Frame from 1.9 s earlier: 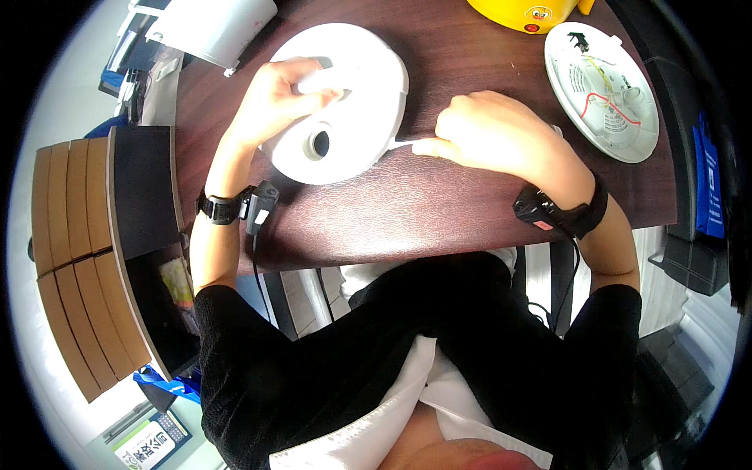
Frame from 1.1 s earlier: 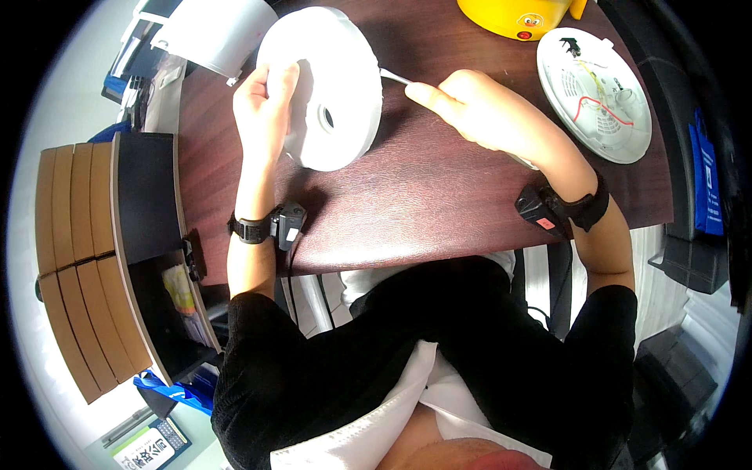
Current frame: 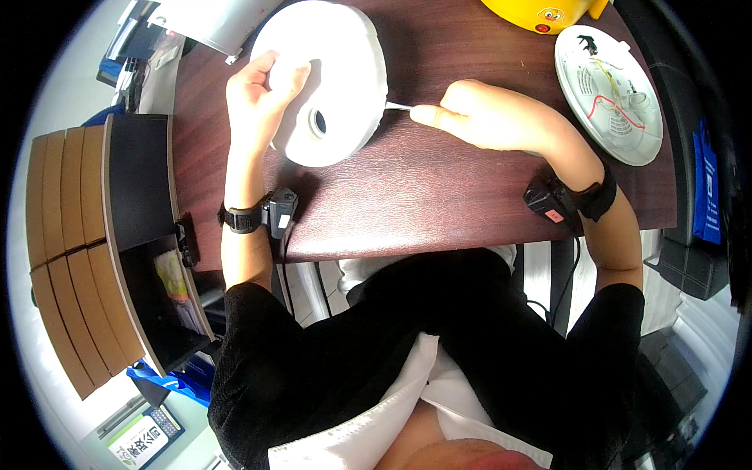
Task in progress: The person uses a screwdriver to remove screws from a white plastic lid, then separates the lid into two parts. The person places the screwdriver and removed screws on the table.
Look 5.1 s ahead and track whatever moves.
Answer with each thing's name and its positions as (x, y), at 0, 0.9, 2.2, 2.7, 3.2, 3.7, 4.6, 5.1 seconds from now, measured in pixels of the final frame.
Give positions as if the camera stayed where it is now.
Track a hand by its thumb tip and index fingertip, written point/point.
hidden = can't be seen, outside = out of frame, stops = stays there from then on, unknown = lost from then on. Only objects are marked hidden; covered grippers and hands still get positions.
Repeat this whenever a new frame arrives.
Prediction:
round white plastic lid: (323, 82) (279, 72) (285, 77) (295, 74) (299, 69) (311, 67) stops
flathead screwdriver with grey and white handle: (408, 108) (418, 99) (391, 100) (396, 76) (399, 76) (411, 86) (373, 105) (369, 105)
left hand: (306, 67)/(295, 70) (230, 52)/(246, 70) (234, 58)/(244, 80) (244, 49)/(252, 71) (270, 48)/(262, 58) (290, 45)/(282, 51) (303, 42)/(301, 36) (303, 44)/(300, 42)
right hand: (415, 120)/(471, 136) (439, 110)/(435, 112) (416, 115)/(420, 108) (408, 81)/(427, 78) (412, 91)/(425, 90) (419, 95)/(437, 91) (375, 102)/(437, 104) (373, 101)/(433, 108)

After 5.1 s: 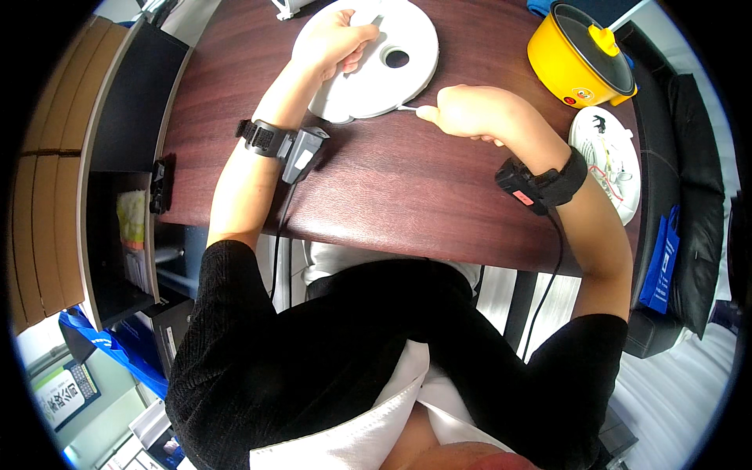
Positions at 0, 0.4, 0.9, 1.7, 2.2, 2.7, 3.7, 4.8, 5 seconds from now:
round white plastic lid: (375, 56) (360, 50) (362, 62) (353, 62) (344, 54) (363, 54) (375, 59) (360, 45) (359, 45)
flathead screwdriver with grey and white handle: (412, 109) (409, 96) (392, 123) (376, 123) (382, 121) (438, 91) (433, 88) (424, 88) (425, 92)
left hand: (376, 31)/(373, 29) (352, 23)/(340, 30) (357, 40)/(361, 28) (360, 37)/(367, 21) (327, 25)/(320, 28) (341, 28)/(331, 34) (348, 23)/(348, 31) (331, 27)/(314, 12) (329, 28)/(312, 13)
right hand: (417, 107)/(467, 132) (418, 99)/(459, 123) (404, 128)/(436, 136) (384, 128)/(424, 142) (391, 131)/(436, 155) (397, 88)/(398, 87) (394, 95)/(392, 95) (435, 95)/(452, 111) (434, 98)/(453, 114)

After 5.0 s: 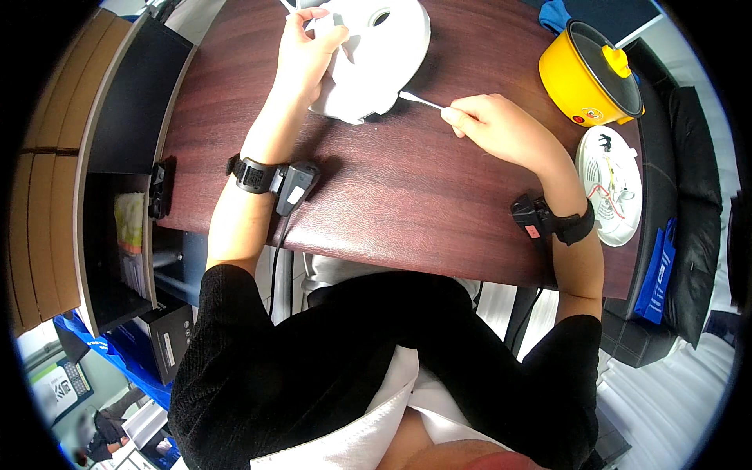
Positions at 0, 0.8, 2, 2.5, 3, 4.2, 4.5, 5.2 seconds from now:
round white plastic lid: (370, 53) (369, 59) (354, 90) (350, 87) (366, 91) (347, 62) stops
flathead screwdriver with grey and white handle: (437, 107) (407, 124) (407, 121) (421, 113) (416, 138) (421, 104) stops
left hand: (340, 34)/(323, 17) (347, 35)/(317, 21) (366, 56)/(336, 69) (361, 41)/(330, 72) (374, 55)/(336, 73) (311, 13)/(316, 42) stops
right hand: (446, 114)/(464, 130) (416, 130)/(444, 155) (422, 127)/(450, 140) (424, 120)/(449, 123) (424, 139)/(472, 165) (431, 119)/(462, 150) stops

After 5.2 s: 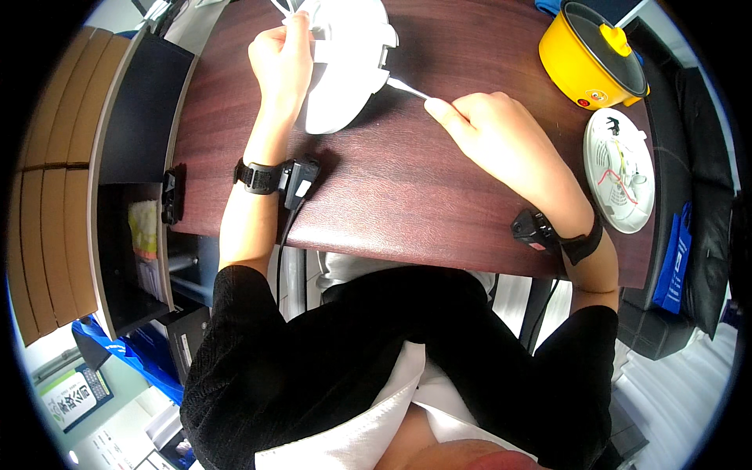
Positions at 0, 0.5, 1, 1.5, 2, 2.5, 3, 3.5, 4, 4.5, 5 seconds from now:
round white plastic lid: (347, 59) (353, 63) (352, 68) (347, 78) (347, 85) (338, 72) (339, 72) (345, 75) stops
flathead screwdriver with grey and white handle: (423, 96) (435, 90) (430, 94) (462, 117) (473, 135) (476, 127) (470, 126) (476, 132) (477, 135) (489, 131) (484, 138)
left hand: (303, 15)/(311, 45) (326, 19)/(326, 48) (337, 22)/(324, 47) (350, 27)/(335, 51) (353, 33)/(339, 55) (323, 21)/(312, 41) (318, 22)/(315, 41) (337, 30)/(328, 44) (334, 30)/(329, 46) stops
right hand: (435, 109)/(466, 138) (443, 100)/(475, 125) (441, 103)/(473, 123) (465, 123)/(454, 115) (490, 157)/(499, 146) (487, 157)/(496, 149) (479, 151)/(490, 143) (476, 149)/(486, 150) (479, 148)/(488, 158) (489, 145)/(496, 157) (485, 150)/(493, 165)

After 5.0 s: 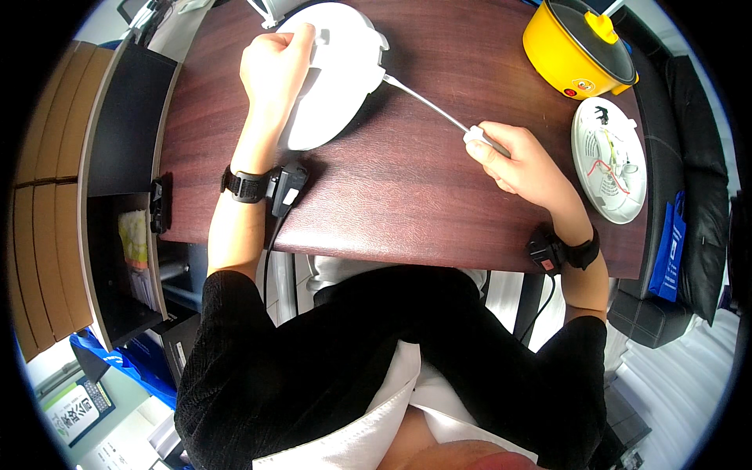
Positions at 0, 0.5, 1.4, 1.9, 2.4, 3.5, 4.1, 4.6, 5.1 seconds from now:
round white plastic lid: (327, 75) (336, 80) (337, 79) (346, 86) (347, 85) (346, 83) (357, 99) (358, 93) (355, 87)
flathead screwdriver with grey and white handle: (466, 132) (476, 140) (467, 142) (465, 156) (456, 154) (454, 146) (446, 166) (446, 163) (453, 165)
left hand: (306, 29)/(305, 47) (323, 32)/(317, 52) (322, 30)/(316, 57) (346, 40)/(335, 65) (355, 44)/(340, 59) (345, 36)/(332, 57) (372, 52)/(355, 68) (374, 54)/(357, 73) (357, 41)/(342, 69)
right hand: (468, 144)/(478, 160) (476, 160)/(491, 163) (468, 148)/(484, 174) (472, 162)/(498, 183) (463, 156)/(488, 181) (456, 151)/(483, 182) (453, 170)/(484, 190) (449, 168)/(485, 189) (455, 172)/(490, 196)

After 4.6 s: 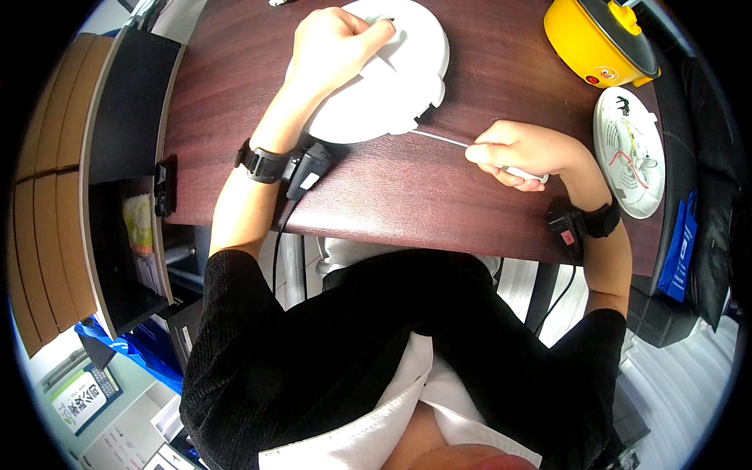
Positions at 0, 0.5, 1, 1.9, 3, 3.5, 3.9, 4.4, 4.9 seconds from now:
round white plastic lid: (375, 70) (372, 64) (378, 75) (367, 57) (380, 45) (392, 54) stops
flathead screwdriver with grey and white handle: (466, 146) (474, 148) (469, 152) (502, 125) (552, 106) (564, 116) (556, 126) (589, 139) (590, 137)
left hand: (392, 30)/(373, 50) (375, 16)/(357, 45) (396, 34)/(368, 58) (383, 54)/(353, 31) (342, 39)/outside (364, 45)/outside (370, 40)/outside (371, 46)/(374, 0) (373, 38)/outside
right hand: (469, 151)/(505, 174) (476, 154)/(511, 182) (473, 160)/(517, 182) (501, 137)/(503, 154) (561, 133)/(538, 139) (571, 135)/(555, 148) (564, 137)/(558, 153) (598, 155)/(586, 170) (602, 149)/(587, 170)

